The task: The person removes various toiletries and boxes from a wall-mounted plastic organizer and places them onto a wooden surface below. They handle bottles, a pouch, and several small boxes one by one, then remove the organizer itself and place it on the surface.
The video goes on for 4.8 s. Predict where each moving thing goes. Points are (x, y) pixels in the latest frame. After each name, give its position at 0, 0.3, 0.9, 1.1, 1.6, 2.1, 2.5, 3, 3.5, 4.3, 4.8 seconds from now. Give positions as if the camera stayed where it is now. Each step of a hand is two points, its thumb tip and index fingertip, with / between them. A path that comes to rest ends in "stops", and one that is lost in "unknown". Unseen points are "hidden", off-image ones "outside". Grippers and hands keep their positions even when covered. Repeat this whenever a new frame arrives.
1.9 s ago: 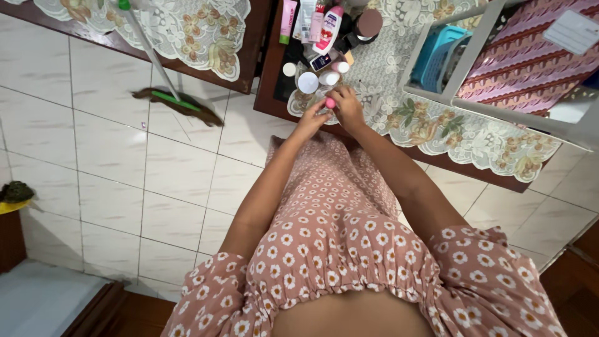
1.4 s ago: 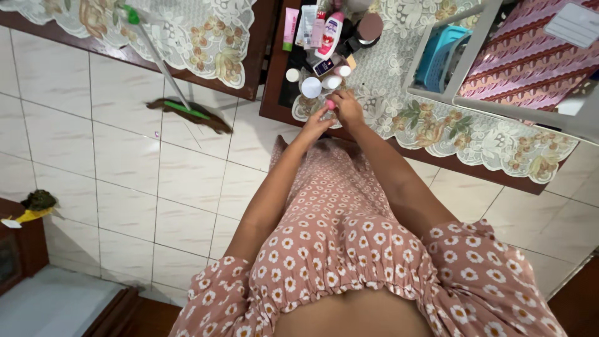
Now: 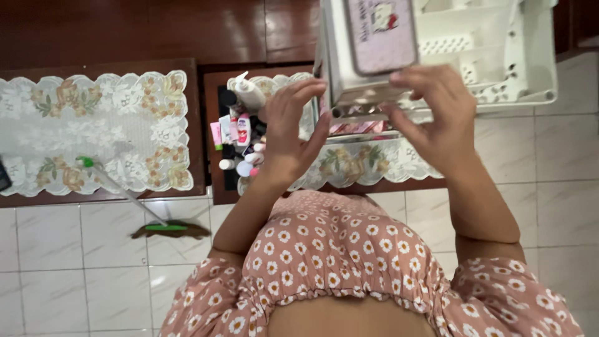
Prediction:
lilac Hello Kitty case: (382, 26) (382, 26) (367, 31) (370, 31) (380, 31) (353, 51) (233, 111) (206, 159) (254, 166) (271, 157) (266, 153)
left hand: (328, 114)/(322, 86) (366, 69)/(334, 24) (383, 89)/(324, 23) (382, 85)/(326, 22) (391, 97)/(340, 23) (365, 108)/(296, 29) (218, 134)/(154, 102) (187, 164)/(156, 149) (244, 180)/(240, 171) (255, 186)/(252, 180) (269, 194)/(267, 186)
right hand: (384, 99)/(394, 77) (403, 27)/outside (367, 13)/outside (365, 12)/outside outside outside (289, 67)/(290, 44) (242, 138)/(234, 108) (274, 148)/(273, 143) (283, 147)/(285, 144) (276, 144)/(276, 140)

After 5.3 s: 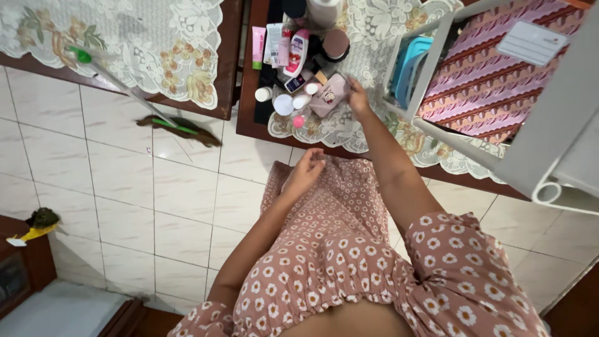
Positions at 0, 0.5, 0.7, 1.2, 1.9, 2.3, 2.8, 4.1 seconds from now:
left hand: (323, 163)/(322, 152) (334, 151)/(333, 140) (343, 142)/(342, 126) (419, 146)/(421, 100) (535, 128)/(558, 37) (510, 105)/(531, 30) (523, 106)/(552, 19) (370, 239)/(448, 123)
right hand: (343, 84)/(343, 67) (346, 87)/(344, 79) (358, 112)/(352, 106) (491, 243)/(487, 223) outside outside outside outside

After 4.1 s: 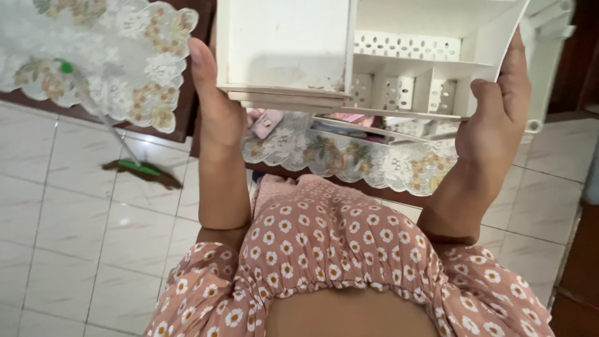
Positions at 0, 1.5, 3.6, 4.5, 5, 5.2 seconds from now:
white plastic compartment organizer: (360, 51) (224, 105) (191, 119) (201, 99) stops
left hand: (188, 52)/(240, 19) (178, 154)/(156, 114) (204, 149)/(185, 151) (273, 140)/(266, 119) (363, 170)/(371, 162) (387, 172)/(396, 159)
right hand: (479, 84)/(506, 17) (290, 76)/(279, 62) (218, 90)/(219, 89) (293, 130)/(288, 105) (390, 170)/(390, 146) (415, 171)/(419, 150)

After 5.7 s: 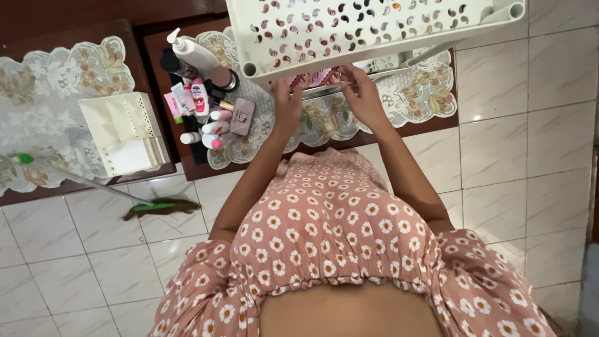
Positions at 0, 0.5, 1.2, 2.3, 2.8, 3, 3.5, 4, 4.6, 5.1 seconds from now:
pink striped patterned notebook: (316, 79) (307, 71) (299, 69) (313, 117) (287, 144) (272, 146) (256, 148) (247, 143) (244, 137) (237, 134)
left hand: (301, 86)/(292, 75) (287, 69)/(285, 71) (278, 70)/(278, 72) (291, 132)/(291, 127) (267, 160)/(269, 157) (258, 167)/(262, 164) (250, 169)/(254, 168) (243, 166)/(248, 166) (241, 163)/(246, 163) (271, 132)/(271, 126)
right hand: (343, 85)/(344, 66) (324, 64)/(326, 59) (318, 58)/(317, 53) (367, 120)/(361, 115) (326, 131)/(325, 129) (313, 124)/(313, 122) (283, 123)/(281, 121) (269, 118)/(271, 115) (272, 117)/(273, 112) (306, 96)/(301, 94)

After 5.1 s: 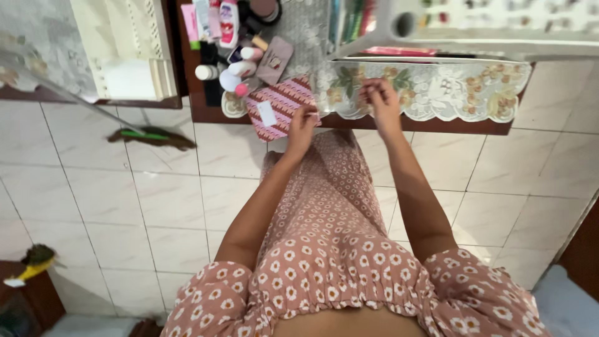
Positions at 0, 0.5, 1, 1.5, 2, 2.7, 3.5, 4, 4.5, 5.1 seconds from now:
pink-bordered green and gold book: (393, 51) hidden hidden hidden (390, 95) (327, 133) (278, 121) (278, 118) (260, 115) (260, 115)
left hand: (315, 115)/(316, 107) (379, 73)/(371, 49) (351, 73)/(350, 61) (342, 48)/(342, 40) (353, 90)/(351, 77) (298, 139)/(297, 133) (272, 139)/(272, 137) (286, 133)/(292, 131) (356, 96)/(360, 80) (356, 49)/(353, 34)
right hand: (371, 87)/(366, 83) (425, 60)/(440, 41) (400, 52)/(401, 44) (415, 39)/(420, 32) (425, 76)/(426, 66) (357, 134)/(356, 123) (308, 106)/(307, 100) (311, 109)/(308, 99) (395, 76)/(392, 68) (375, 43)/(379, 33)

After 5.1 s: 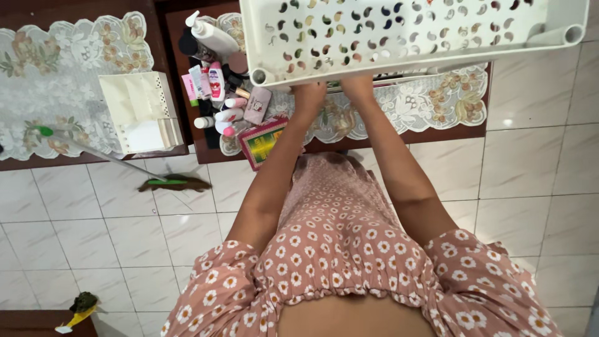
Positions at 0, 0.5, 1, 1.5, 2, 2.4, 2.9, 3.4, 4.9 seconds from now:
dark green book with gold script: hidden hidden (349, 103) (332, 160) (270, 165) (270, 163) (271, 159) (271, 156) (263, 150)
left hand: (325, 76)/(320, 65) (318, 75)/(315, 66) (331, 104)/(313, 80) (303, 155)/(322, 148) (252, 173)/(254, 164) (252, 179)/(250, 166) (255, 173)/(249, 167) (258, 173)/(248, 162) (321, 89)/(320, 82)
right hand: (343, 69)/(345, 60) (335, 76)/(336, 68) (365, 77)/(365, 73) (352, 173)/(347, 161) (288, 188)/(276, 177) (303, 149)/(300, 141) (300, 147)/(297, 140) (299, 145)/(297, 142) (347, 80)/(353, 72)

